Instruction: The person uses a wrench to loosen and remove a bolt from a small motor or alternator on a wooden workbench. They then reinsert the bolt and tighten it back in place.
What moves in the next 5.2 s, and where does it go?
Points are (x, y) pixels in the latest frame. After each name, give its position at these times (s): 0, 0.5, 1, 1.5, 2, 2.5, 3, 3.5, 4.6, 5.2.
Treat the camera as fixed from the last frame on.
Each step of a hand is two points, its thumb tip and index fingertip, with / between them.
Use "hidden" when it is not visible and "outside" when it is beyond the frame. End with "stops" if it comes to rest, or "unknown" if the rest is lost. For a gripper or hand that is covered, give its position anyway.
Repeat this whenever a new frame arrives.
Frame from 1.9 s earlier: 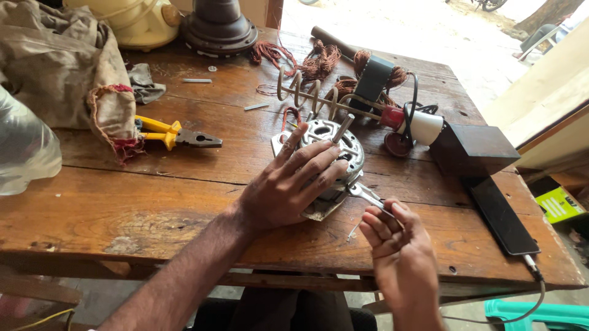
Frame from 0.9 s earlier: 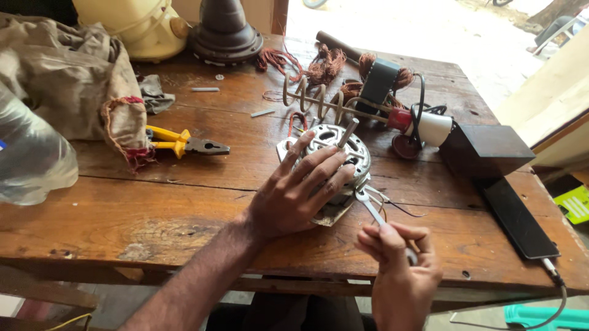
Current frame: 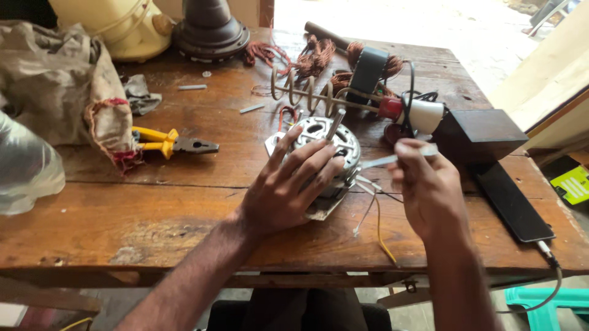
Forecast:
silver open-end wrench: (396, 158) (371, 189) (363, 197) (363, 194) (365, 191) (363, 187) (364, 178) (377, 178) (370, 186) (368, 188)
right hand: (408, 147)/(403, 146) (364, 172)/(366, 172) (345, 181)/(355, 181) (345, 181)/(352, 176) (348, 180)/(352, 174) (348, 180)/(353, 176) (352, 179)/(359, 163) (362, 174)/(365, 158) (356, 177)/(378, 151) (352, 176)/(368, 156)

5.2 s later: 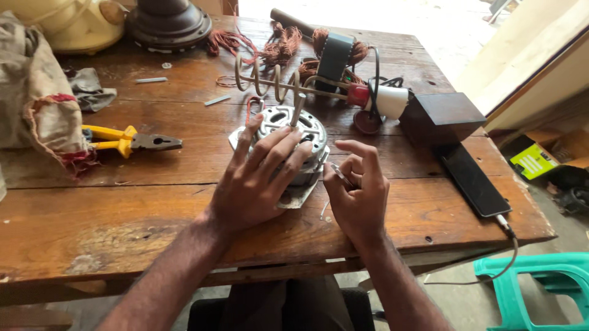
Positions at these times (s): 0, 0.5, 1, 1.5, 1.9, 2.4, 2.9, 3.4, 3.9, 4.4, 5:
silver open-end wrench: (342, 177) (342, 176) (341, 173) (355, 166) (345, 171) (346, 174) (345, 170) (345, 174) (340, 173) (343, 175) (346, 174)
left hand: (297, 171)/(304, 146) (289, 166)/(303, 145) (294, 164)/(303, 145) (287, 167)/(301, 145) (294, 168)/(301, 144) (291, 173)/(302, 146) (294, 168)/(303, 146) (293, 165)/(304, 148) (286, 167)/(302, 147) (292, 163)/(304, 147) (291, 163)/(303, 147)

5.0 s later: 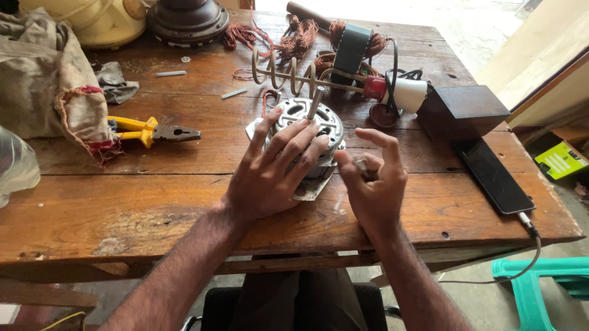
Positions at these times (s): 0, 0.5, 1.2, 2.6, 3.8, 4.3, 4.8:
small silver electric motor: (304, 143) (303, 142) (304, 142) (290, 140) stops
silver open-end wrench: (363, 167) (362, 168) (359, 165) (346, 184) (339, 182) stops
left hand: (307, 155)/(320, 139) (311, 156)/(321, 138) (312, 159)/(325, 138) (322, 181)/(320, 153) (323, 163)/(318, 146) (324, 162)/(318, 147) (320, 169)/(320, 151)
right hand: (347, 153)/(361, 133) (345, 154)/(358, 137) (340, 154)/(350, 145) (327, 185)/(326, 177) (319, 191)/(322, 181) (320, 193)/(322, 186) (318, 186)/(318, 180)

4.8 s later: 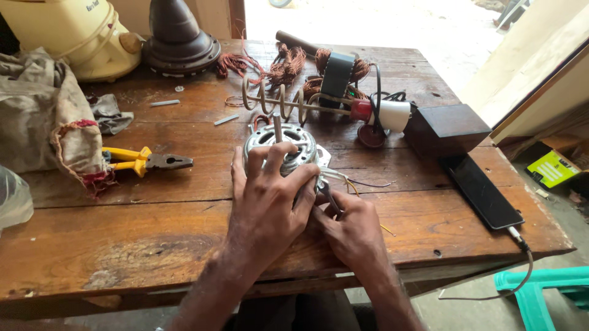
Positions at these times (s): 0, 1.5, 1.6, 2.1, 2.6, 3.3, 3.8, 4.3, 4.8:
small silver electric motor: (281, 164) (273, 138) stops
silver open-end wrench: (331, 200) (351, 234) (351, 237) (351, 242) (352, 239) (360, 248) (365, 245) (362, 243) (413, 212)
long silver bolt: hidden (311, 214) (311, 213) (313, 213) (314, 219) (315, 219) (321, 215) (321, 213) (374, 184)
left hand: (313, 191)/(312, 174) (288, 193)/(290, 182) (286, 197)/(289, 186) (293, 213)/(295, 202) (297, 219)/(298, 211) (302, 225)/(300, 207) (296, 221)/(287, 187) (298, 219)/(283, 189) (294, 216)/(287, 194)
right hand: (312, 208)/(312, 201) (332, 227)/(331, 209) (332, 231)/(329, 214) (333, 234)/(329, 212) (334, 236)/(334, 221) (334, 232)/(335, 226) (341, 226)/(340, 221) (342, 226)/(342, 222) (389, 194)/(392, 181)

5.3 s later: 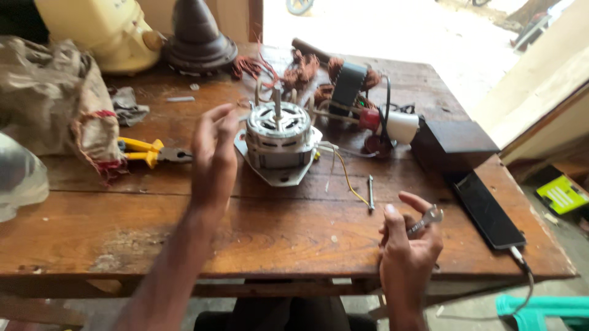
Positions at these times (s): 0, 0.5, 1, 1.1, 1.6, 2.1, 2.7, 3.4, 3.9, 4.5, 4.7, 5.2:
small silver electric motor: (279, 139) (280, 137) (281, 137) (281, 135) (280, 135) (276, 138) (281, 138) (282, 138) (281, 143) (286, 163) stops
silver open-end wrench: (414, 228) (413, 227) (410, 223) (412, 223) (384, 213) (381, 209) (385, 222) (379, 227) (377, 227) (326, 217) (323, 215) (333, 201)
left hand: (231, 117)/(232, 108) (209, 106)/(221, 113) (250, 161)/(256, 157) (256, 173)/(268, 172) (255, 176)/(278, 166) (259, 181)/(282, 175) (267, 186)/(281, 181) (262, 176)/(277, 173) (280, 179)/(277, 171) (275, 198)/(304, 204) (271, 195)/(303, 205) (272, 201)/(299, 201)
right hand: (390, 209)/(400, 197) (387, 209)/(396, 198) (388, 205)/(394, 197) (389, 205)/(395, 197) (389, 200)/(375, 197) (374, 206)/(373, 198) (398, 211)/(385, 211) (389, 214)/(376, 213) (393, 213)/(379, 215) (329, 236)/(327, 221) (326, 229)/(324, 212) (329, 208)/(338, 189)

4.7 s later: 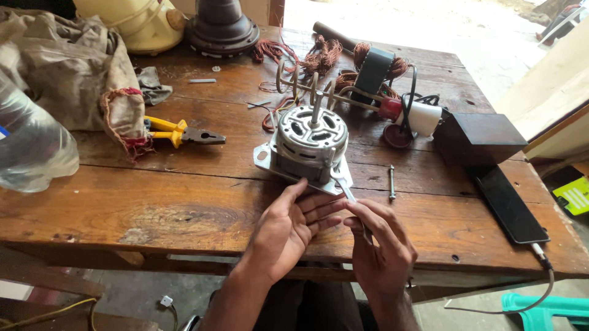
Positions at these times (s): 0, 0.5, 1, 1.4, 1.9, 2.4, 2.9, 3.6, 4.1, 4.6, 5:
silver open-end wrench: (352, 200) (363, 188) (374, 156) (357, 192) (350, 198) (351, 199) (373, 174) (381, 179) (392, 199) hidden hidden
left hand: (298, 180)/(329, 190) (300, 185)/(326, 186) (297, 185)/(321, 187) (298, 188)/(324, 190) (299, 191)/(324, 195) (299, 192)/(321, 194) (298, 194)/(319, 193) (293, 186)/(313, 180) (300, 183)/(329, 183) (294, 180)/(332, 182) (304, 184)/(333, 184)
right hand: (352, 215)/(353, 198) (357, 194)/(367, 176) (386, 150)/(388, 138) (353, 200)/(369, 200) (344, 207)/(359, 204) (348, 205)/(360, 204) (383, 184)/(389, 175) (389, 182)/(395, 171) (330, 164)/(346, 151) (346, 171)/(351, 167) (349, 179)/(352, 169)

